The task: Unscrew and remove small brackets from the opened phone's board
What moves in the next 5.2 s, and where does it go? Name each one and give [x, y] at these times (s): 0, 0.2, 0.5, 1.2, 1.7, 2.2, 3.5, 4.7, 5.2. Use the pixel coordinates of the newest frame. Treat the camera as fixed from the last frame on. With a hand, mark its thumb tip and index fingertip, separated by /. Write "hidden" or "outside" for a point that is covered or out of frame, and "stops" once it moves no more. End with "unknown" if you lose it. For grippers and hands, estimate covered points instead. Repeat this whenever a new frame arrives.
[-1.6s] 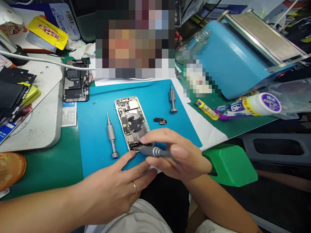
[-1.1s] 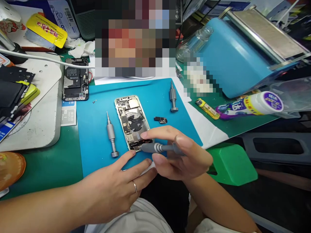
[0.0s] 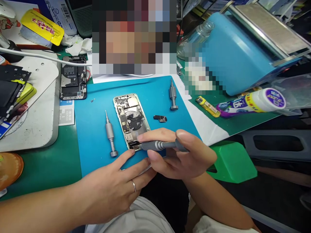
grey precision screwdriver: [159, 146] [167, 142] [162, 145] [159, 151] [168, 142] [165, 147] [171, 141] [166, 140] [167, 137]
left hand: [132, 203]/[144, 183] [132, 202]/[141, 184] [132, 202]/[142, 183] [132, 201]/[145, 182] [132, 201]/[141, 183] [133, 203]/[142, 183] [132, 204]/[142, 183] [144, 206]/[150, 179] [145, 191]/[147, 164]
right hand: [151, 151]/[184, 134] [155, 148]/[191, 127] [153, 150]/[186, 130] [151, 155]/[187, 146] [154, 148]/[193, 128] [151, 151]/[181, 132] [156, 146]/[203, 132] [151, 146]/[189, 126] [152, 142]/[192, 118]

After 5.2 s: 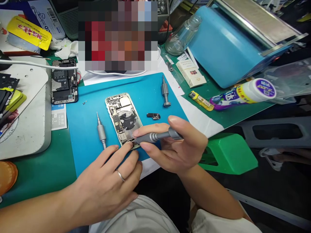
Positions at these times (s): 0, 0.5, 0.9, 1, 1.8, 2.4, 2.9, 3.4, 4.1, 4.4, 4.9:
grey precision screwdriver: [155, 137] [156, 132] [155, 132] [155, 132] [226, 134] [231, 129] [234, 125] [180, 107] [167, 98] stops
grey precision screwdriver: [102, 133] [102, 133] [102, 133] [102, 133] [102, 133] [102, 133] [102, 133] [102, 133] [100, 137] [96, 135] [97, 124]
left hand: [141, 191]/[142, 163] [139, 188]/[143, 162] [138, 190]/[142, 163] [138, 190]/[143, 163] [139, 191]/[146, 173] unknown

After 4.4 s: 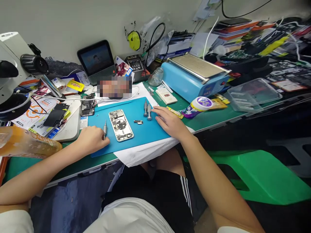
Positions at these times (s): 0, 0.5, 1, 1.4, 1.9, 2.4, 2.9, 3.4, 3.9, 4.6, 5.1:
grey precision screwdriver: [105, 131] [105, 123] [117, 144] [125, 117] [123, 121] [120, 123] [120, 122] [119, 125] [119, 125] [119, 122] [121, 123]
left hand: [105, 141]/[102, 134] [107, 138]/[105, 132] [118, 159]/[120, 148] [116, 153]/[121, 149] [119, 157]/[122, 143] [120, 154]/[121, 134] [120, 154]/[121, 134] [119, 156]/[119, 139] [118, 158]/[121, 141] [114, 156]/[114, 146] [113, 153]/[113, 143]
right hand: [156, 117]/[150, 111] [159, 118]/[152, 111] [120, 140]/[115, 136] [128, 123]/[130, 111] [125, 127]/[127, 114] [122, 128]/[120, 117] [121, 128]/[120, 117] [116, 130]/[116, 119] [116, 128]/[116, 117] [116, 125]/[115, 114] unknown

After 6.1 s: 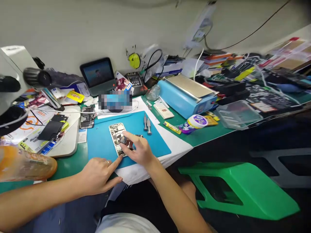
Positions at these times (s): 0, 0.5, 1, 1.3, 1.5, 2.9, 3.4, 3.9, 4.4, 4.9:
left hand: [120, 179]/[121, 160] [121, 175]/[122, 153] [120, 174]/[122, 155] [120, 174]/[121, 156] [121, 173]/[121, 154] [121, 174]/[121, 154] [121, 174]/[120, 154] [121, 173]/[120, 155] [121, 173]/[120, 155] [121, 173]/[121, 153]

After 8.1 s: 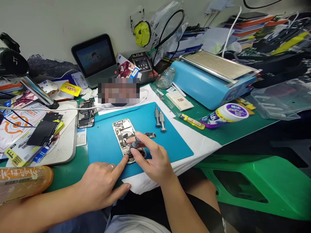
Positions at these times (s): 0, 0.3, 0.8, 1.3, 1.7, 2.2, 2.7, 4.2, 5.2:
right hand: [132, 150]/[134, 134] [133, 150]/[134, 134] [132, 150]/[134, 133] [133, 150]/[134, 134] [133, 150]/[134, 134] [132, 150]/[134, 133] [133, 150]/[135, 134] [136, 149]/[141, 132] [137, 149]/[141, 132]

